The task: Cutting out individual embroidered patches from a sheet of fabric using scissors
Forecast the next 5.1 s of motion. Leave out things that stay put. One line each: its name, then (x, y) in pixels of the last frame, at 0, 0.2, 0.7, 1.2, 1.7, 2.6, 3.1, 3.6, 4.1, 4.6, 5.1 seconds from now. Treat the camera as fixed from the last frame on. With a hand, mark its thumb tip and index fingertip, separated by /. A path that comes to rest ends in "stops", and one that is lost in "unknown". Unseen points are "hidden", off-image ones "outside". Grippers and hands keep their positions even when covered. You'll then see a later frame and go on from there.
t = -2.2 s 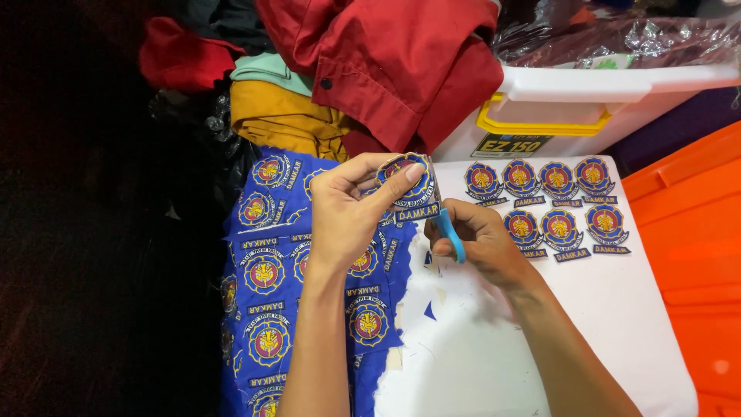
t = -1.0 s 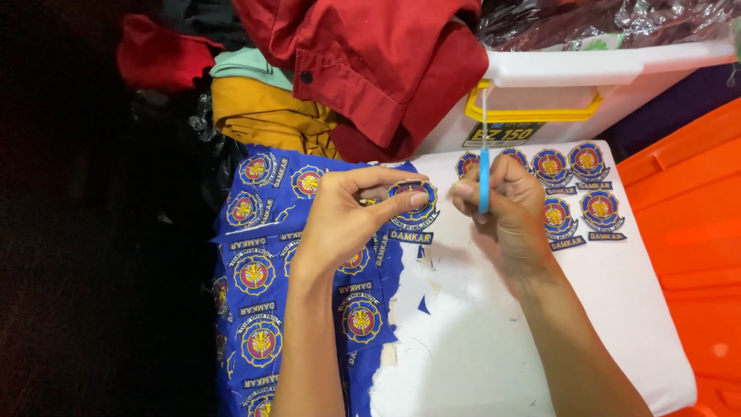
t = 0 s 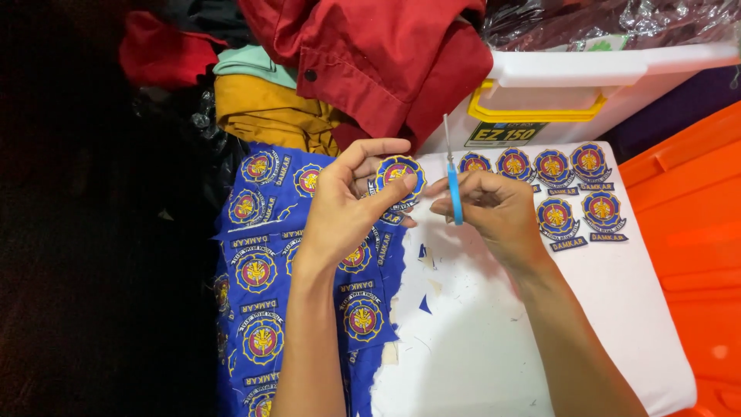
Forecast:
embroidered DAMKAR patch: (397, 186) (392, 182) (399, 177) (421, 196) (414, 177) (393, 167) (388, 166) (388, 166) (390, 167) stops
blue-handled scissors: (453, 174) (447, 180) (483, 155) (467, 171) (479, 163) (442, 201) (437, 204) (459, 191) (454, 195) (447, 200) (444, 203)
left hand: (424, 183)/(413, 144) (414, 178)/(402, 148) (418, 188)/(397, 139) (440, 207)/(434, 165) (425, 181)/(409, 156) (410, 168)/(397, 149) (407, 162)/(397, 147) (398, 166)/(392, 152) (406, 167)/(401, 154) (404, 167)/(399, 160) (404, 171)/(398, 170)
right hand: (425, 206)/(448, 210) (426, 210)/(441, 201) (454, 184)/(473, 191) (439, 196)/(468, 203) (452, 191)/(469, 202) (435, 242)/(447, 233) (430, 244)/(441, 235) (451, 226)/(456, 223) (444, 231)/(456, 228) (439, 237)/(460, 233) (439, 239)/(461, 235)

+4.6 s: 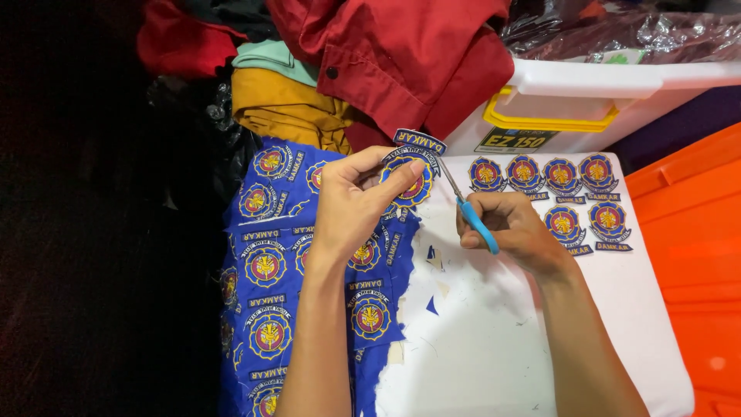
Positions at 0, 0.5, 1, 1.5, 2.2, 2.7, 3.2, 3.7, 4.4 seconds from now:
left hand: (423, 167)/(419, 160) (423, 172)/(418, 170) (419, 171)/(416, 175) stops

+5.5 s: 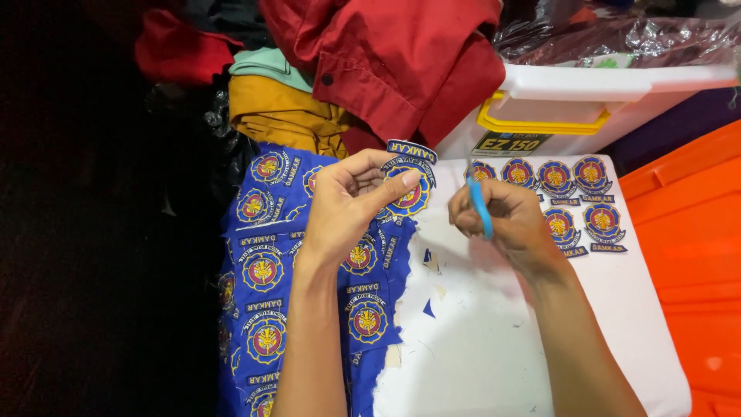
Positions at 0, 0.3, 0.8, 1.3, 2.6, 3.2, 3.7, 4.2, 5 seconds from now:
embroidered DAMKAR patch: (406, 178) (437, 198) (445, 206) (443, 215) (408, 180) (409, 177) (411, 178) (407, 176) (440, 202)
blue-handled scissors: (474, 185) (500, 172) (498, 172) (493, 176) (446, 205) (442, 204) (444, 202) (448, 199) (499, 177)
left hand: (412, 180)/(406, 169) (456, 199)/(449, 185) (467, 209)/(460, 195) (458, 201)/(453, 191) (416, 159)/(420, 155) (420, 155)/(424, 152) (424, 155)/(431, 152) (420, 158)/(429, 165) (447, 189)/(468, 184)
right hand: (453, 220)/(473, 223) (462, 198)/(493, 206) (466, 196)/(497, 208) (462, 201)/(497, 213) (431, 241)/(453, 236) (427, 237)/(450, 237) (427, 235)/(453, 235) (430, 226)/(464, 226) (468, 200)/(507, 207)

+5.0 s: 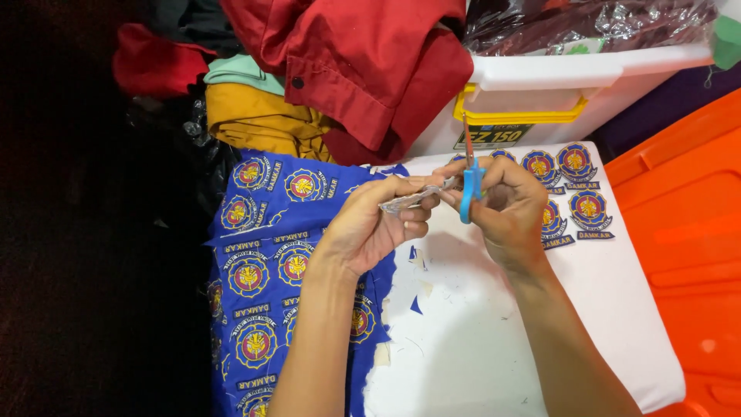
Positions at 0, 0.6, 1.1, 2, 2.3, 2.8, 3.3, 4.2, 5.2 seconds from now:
embroidered DAMKAR patch: (415, 198) (420, 168) (420, 171) (444, 180) (445, 179) (441, 180) (437, 179) (426, 174) (388, 153)
blue-handled scissors: (471, 170) (476, 157) (471, 158) (474, 159) (470, 159) (462, 165) (466, 162) (473, 161) (420, 182)
left hand: (421, 185)/(442, 179) (421, 175)/(417, 169) (426, 180)/(407, 130) (432, 181)/(424, 164) (431, 177)/(426, 164) (430, 177)/(425, 170) (420, 176)/(416, 170) (420, 173)/(412, 161) (392, 161)/(379, 148)
right hand: (442, 195)/(480, 200) (445, 180)/(481, 192) (440, 183)/(473, 192) (446, 181)/(481, 192) (442, 185)/(477, 195) (440, 193)/(473, 200) (444, 186)/(481, 197) (433, 183)/(468, 196) (415, 204)/(452, 211)

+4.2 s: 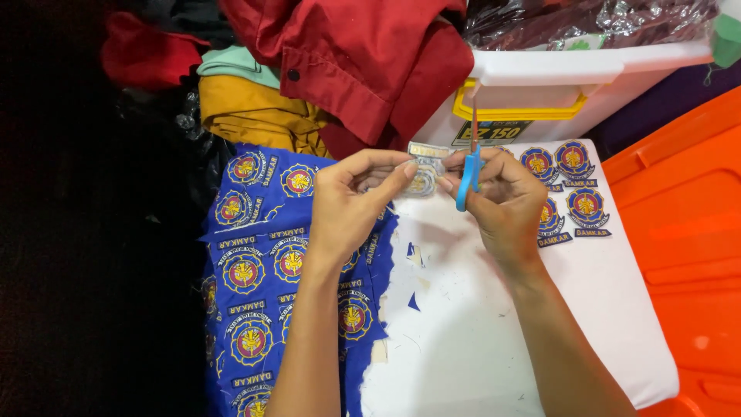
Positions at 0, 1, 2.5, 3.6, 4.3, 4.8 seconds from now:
embroidered DAMKAR patch: (426, 169) (388, 147) (408, 158) (405, 153) (380, 155) (380, 155)
blue-handled scissors: (474, 156) (419, 178) (455, 166) (478, 149) (430, 198) (429, 195)
left hand: (420, 168)/(412, 156) (393, 155)/(379, 142) (401, 154)/(394, 146) (398, 159)/(392, 141) (390, 159)/(376, 137) (390, 157)/(373, 139)
right hand: (433, 179)/(469, 192) (415, 200)/(451, 207) (424, 189)/(455, 205) (451, 177)/(466, 195) (422, 238)/(444, 230) (422, 234)/(447, 230)

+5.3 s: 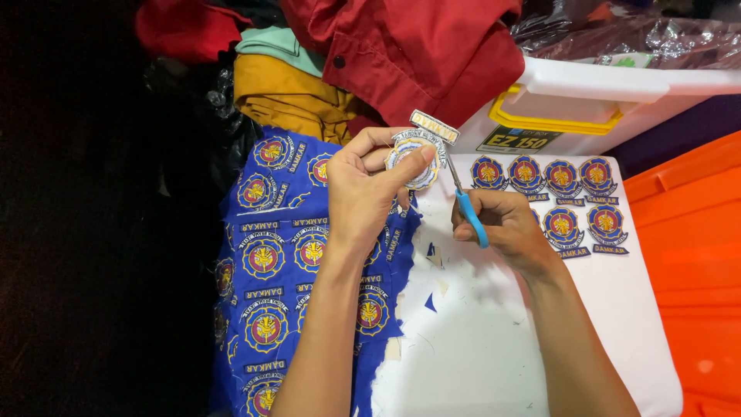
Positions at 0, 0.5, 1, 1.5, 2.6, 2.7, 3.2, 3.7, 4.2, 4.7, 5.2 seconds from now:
embroidered DAMKAR patch: (420, 152) (418, 151) (418, 151) (412, 149) (483, 178) (479, 178) (461, 156) (446, 153) (432, 147) (401, 139) (407, 157)
blue-handled scissors: (462, 195) (462, 196) (461, 195) (463, 197) (521, 153) (517, 152) (643, 163) (644, 186) (500, 163) (451, 204) (480, 179)
left hand: (432, 151)/(414, 136) (432, 151)/(413, 135) (433, 150)/(413, 135) (426, 150)/(405, 135) (460, 192)/(471, 120) (477, 179)/(472, 144) (451, 155)/(449, 147) (437, 151)/(434, 142) (436, 156)/(416, 122) (414, 142)/(401, 122) (434, 148)/(415, 133)
right hand: (448, 234)/(475, 235) (448, 235)/(473, 236) (450, 232)/(476, 235) (454, 236)/(479, 238) (489, 178)/(518, 190) (487, 180)/(516, 192) (650, 216)/(581, 231) (645, 244)/(571, 260) (475, 178)/(471, 198) (439, 241)/(450, 238) (449, 209)/(475, 217)

